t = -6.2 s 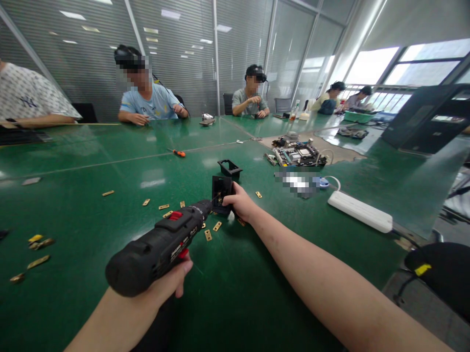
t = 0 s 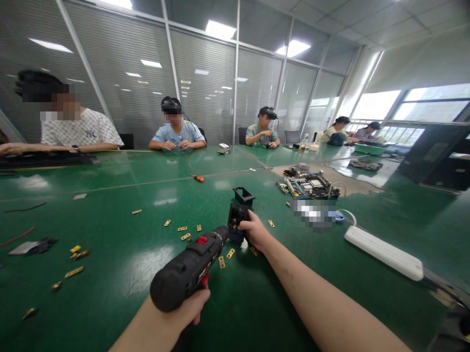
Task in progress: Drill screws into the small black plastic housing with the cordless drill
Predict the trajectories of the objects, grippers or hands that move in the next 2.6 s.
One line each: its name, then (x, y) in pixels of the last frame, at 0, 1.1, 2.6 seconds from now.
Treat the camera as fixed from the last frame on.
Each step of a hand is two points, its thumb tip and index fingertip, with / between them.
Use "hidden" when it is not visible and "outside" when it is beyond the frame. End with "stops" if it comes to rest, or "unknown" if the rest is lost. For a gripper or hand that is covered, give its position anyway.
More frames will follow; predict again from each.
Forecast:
left hand: (206, 289)/(206, 290) (207, 287)/(204, 289) (210, 289)/(202, 311)

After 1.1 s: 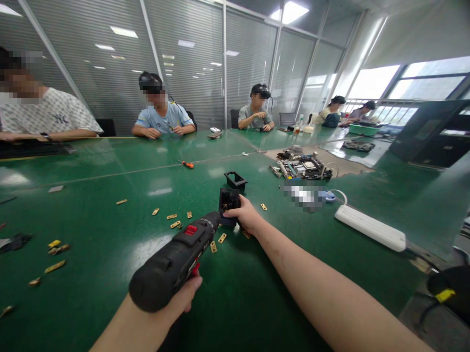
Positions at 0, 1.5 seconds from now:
left hand: (196, 274)/(193, 275) (197, 276)/(189, 298)

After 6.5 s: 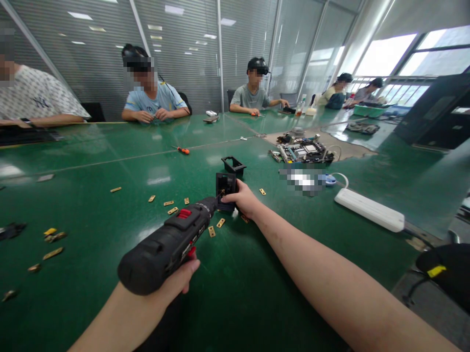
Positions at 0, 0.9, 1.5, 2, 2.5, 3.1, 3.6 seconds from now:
left hand: (193, 259)/(191, 260) (193, 260)/(191, 262) (194, 259)/(188, 275) (193, 259)/(189, 267) (195, 259)/(191, 266) (193, 260)/(190, 263) (194, 261)/(189, 268)

